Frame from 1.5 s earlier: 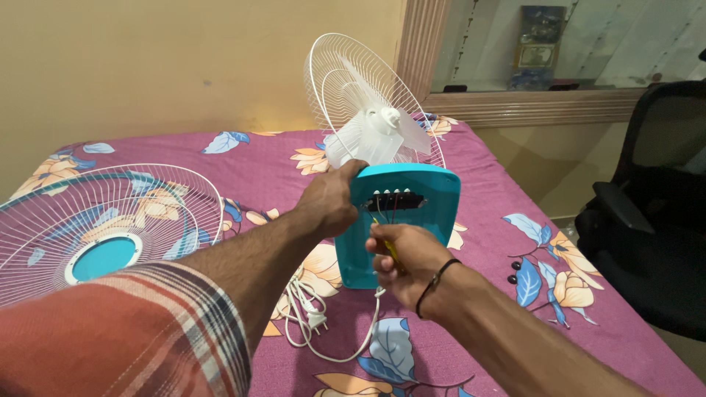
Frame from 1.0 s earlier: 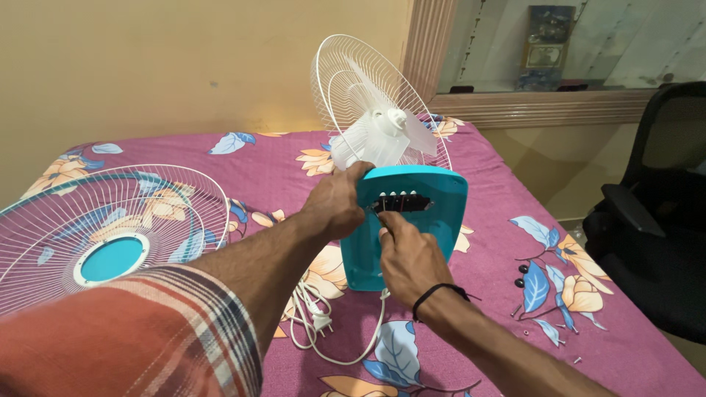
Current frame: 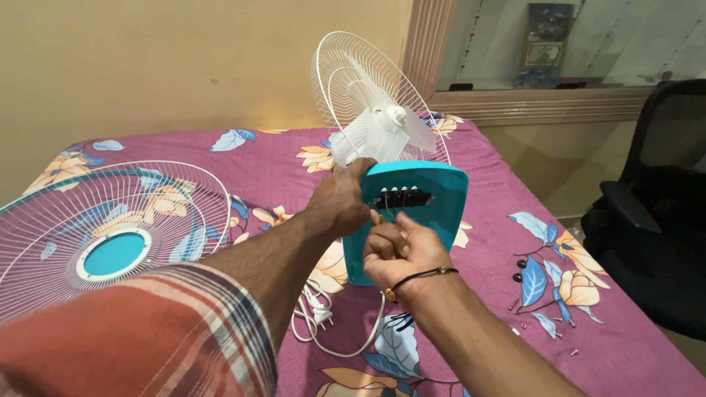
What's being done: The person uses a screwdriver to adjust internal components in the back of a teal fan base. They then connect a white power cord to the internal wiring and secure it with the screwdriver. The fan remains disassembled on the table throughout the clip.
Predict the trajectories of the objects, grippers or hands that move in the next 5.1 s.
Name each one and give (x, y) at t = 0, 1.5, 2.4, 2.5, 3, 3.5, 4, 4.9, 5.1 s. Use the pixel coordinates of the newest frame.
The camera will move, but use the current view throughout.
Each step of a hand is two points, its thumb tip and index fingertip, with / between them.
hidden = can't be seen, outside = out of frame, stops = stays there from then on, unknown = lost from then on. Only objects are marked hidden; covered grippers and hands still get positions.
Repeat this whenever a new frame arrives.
yellow screwdriver: (378, 219) (401, 228) (387, 227) (387, 227) (376, 229) (376, 226) (393, 233) (385, 224) (384, 227)
left hand: (371, 216)/(371, 165) (359, 206)/(358, 174) (357, 207)/(365, 172) (358, 206)/(365, 172) (356, 204)/(367, 171) (355, 204)/(366, 172) (348, 204)/(365, 168) stops
right hand: (398, 212)/(376, 214) (394, 239)/(391, 212) (386, 234)/(378, 211) (387, 234)/(378, 212) (377, 236)/(366, 247) (386, 225)/(369, 220) (391, 244)/(391, 233) (390, 238)/(386, 218) (390, 237)/(385, 229)

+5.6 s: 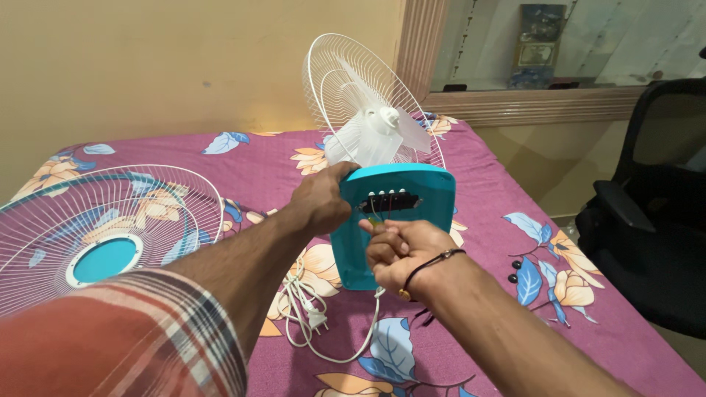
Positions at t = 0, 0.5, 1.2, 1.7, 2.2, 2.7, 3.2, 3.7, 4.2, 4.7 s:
yellow screwdriver: (375, 224) (382, 233) (445, 246) (480, 272) (565, 350) (569, 342) (547, 352) stops
small metal screw: hidden hidden hidden hidden hidden hidden hidden hidden (550, 327) (536, 264)
left hand: (339, 209)/(356, 172) (339, 206)/(356, 161) (331, 225)/(326, 182) (339, 279)/(329, 257) (425, 326)/(426, 307) (491, 321)/(485, 304) (503, 321)/(490, 303) (485, 332)/(474, 311) (488, 333)/(473, 309) (478, 303)/(461, 280)
right hand: (383, 224)/(365, 223) (388, 229)/(369, 227) (440, 239)/(433, 237) (475, 267)/(469, 260) (561, 359)/(573, 346) (560, 353)/(560, 338) (575, 343)/(570, 326) (560, 324)/(553, 318) (560, 332)/(554, 325) (542, 270)/(538, 271)

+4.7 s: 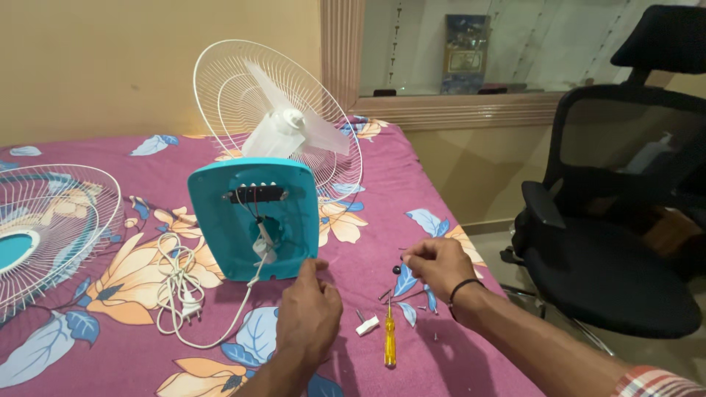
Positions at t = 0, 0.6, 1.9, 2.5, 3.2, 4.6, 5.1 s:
teal table fan: (259, 187) (259, 187) (259, 187) (259, 187) (259, 187) (249, 158) (239, 135)
white cylindrical capacitor: (264, 248) (264, 248) (276, 254) (282, 242) (294, 239) (262, 163) (255, 133)
small metal screw: (403, 256) (354, 223) (346, 235) hidden hidden hidden hidden
left hand: (326, 288)/(321, 268) (267, 268)/(242, 254) (268, 240)/(279, 256) (276, 235)/(284, 246) (227, 245)/(192, 227) (181, 123)/(196, 147) (222, 110)/(169, 102)
right hand: (406, 261)/(405, 262) (355, 227)/(356, 224) (329, 240)/(329, 241) (285, 245)/(289, 245) (305, 233)/(305, 235) (272, 162)/(274, 161) (266, 126)/(267, 130)

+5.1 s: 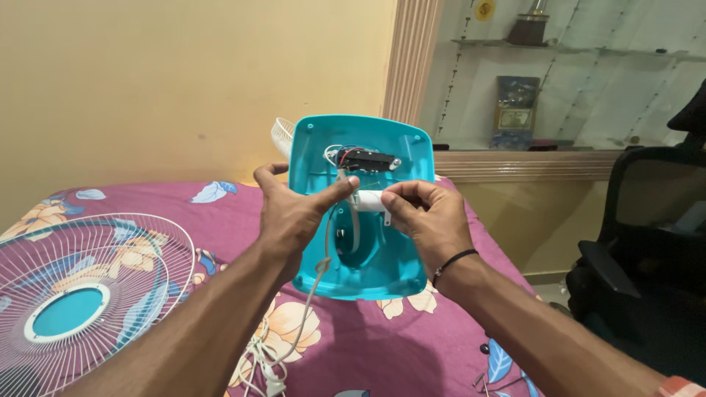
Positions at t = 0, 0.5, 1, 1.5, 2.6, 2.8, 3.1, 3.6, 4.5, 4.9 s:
teal table fan: (362, 205) (349, 187) (349, 185) (352, 188) (356, 183) (353, 179) (351, 179) (351, 174) (343, 170) (345, 171)
white cylindrical capacitor: (370, 201) (360, 178) (356, 173) (357, 174) (364, 173) (364, 163) (369, 160) (363, 153) (354, 146) (358, 152)
left hand: (354, 183)/(283, 167) (347, 178)/(261, 142) (359, 184)/(322, 124) (364, 180)/(313, 130) (362, 179)/(346, 134) (355, 169)/(342, 127) (360, 173)/(359, 152) (344, 168)/(347, 152) (348, 158)/(343, 144) (354, 164)/(343, 155)
right hand: (385, 195)/(383, 198) (369, 168)/(370, 174) (371, 165)/(368, 169) (367, 164)/(368, 169) (374, 157)/(374, 161) (387, 149)/(386, 152) (381, 148)/(381, 154) (381, 143)/(381, 145) (383, 159)/(377, 156) (383, 159)/(382, 157)

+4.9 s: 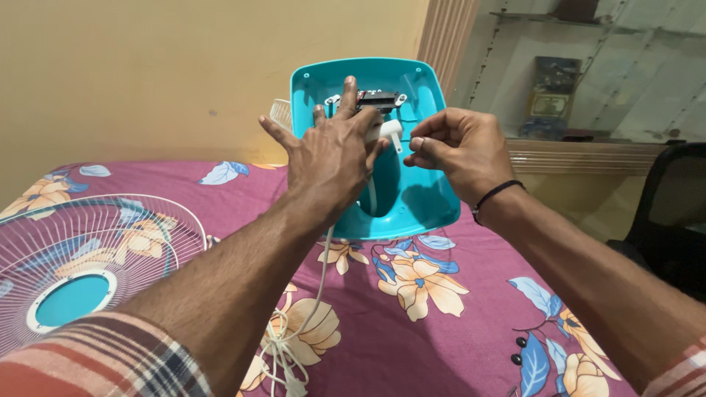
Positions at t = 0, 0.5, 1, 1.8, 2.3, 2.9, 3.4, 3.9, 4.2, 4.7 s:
small metal screw: (406, 140) (404, 146) (401, 153) (403, 153) (401, 152) (399, 150) (400, 153) (400, 149) (401, 150) hidden
left hand: (384, 144)/(371, 134) (386, 147)/(377, 125) (386, 147)/(378, 124) (384, 151)/(379, 118) (383, 144)/(376, 118) (382, 144)/(375, 118) (383, 143)/(376, 118) (383, 145)/(378, 125) (384, 143)/(376, 125) (382, 139)/(374, 121)
right hand: (417, 139)/(415, 137) (414, 150)/(410, 146) (409, 154)/(408, 151) (405, 151)/(412, 160) (408, 150)/(415, 153) (399, 152)/(408, 150) (412, 151)/(421, 163) (406, 147)/(404, 142) (402, 149)/(409, 146) (522, 206)/(527, 197)

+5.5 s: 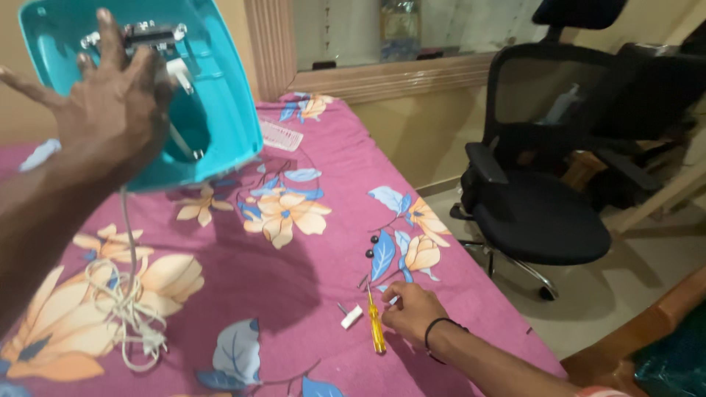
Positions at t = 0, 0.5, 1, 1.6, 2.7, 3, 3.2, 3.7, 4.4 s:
teal table fan: (154, 88) (164, 114) (155, 110) (170, 98) (166, 96) stops
yellow screwdriver: (375, 323) (376, 325) (390, 296) (342, 199) (260, 42) (240, 49) (220, 59) (205, 68) (197, 64)
white cylindrical capacitor: (176, 71) (180, 75) (177, 82) (187, 82) (176, 72) (177, 76) (174, 79) (166, 73) (170, 74)
left hand: (166, 84)/(154, 66) (165, 86)/(154, 54) (167, 108)/(159, 74) (178, 102)/(173, 85) (168, 89)/(157, 73) (167, 90)/(151, 65) (170, 90)/(146, 56) (168, 89)/(132, 56) (171, 91)/(133, 52)
right hand: (385, 316)/(385, 301) (369, 321)/(374, 316) (383, 300)/(384, 292) (340, 211)/(339, 191) (262, 44)/(264, 43) (255, 44)/(263, 51) (234, 59)/(245, 65) (233, 73)/(236, 64) (224, 75)/(228, 62)

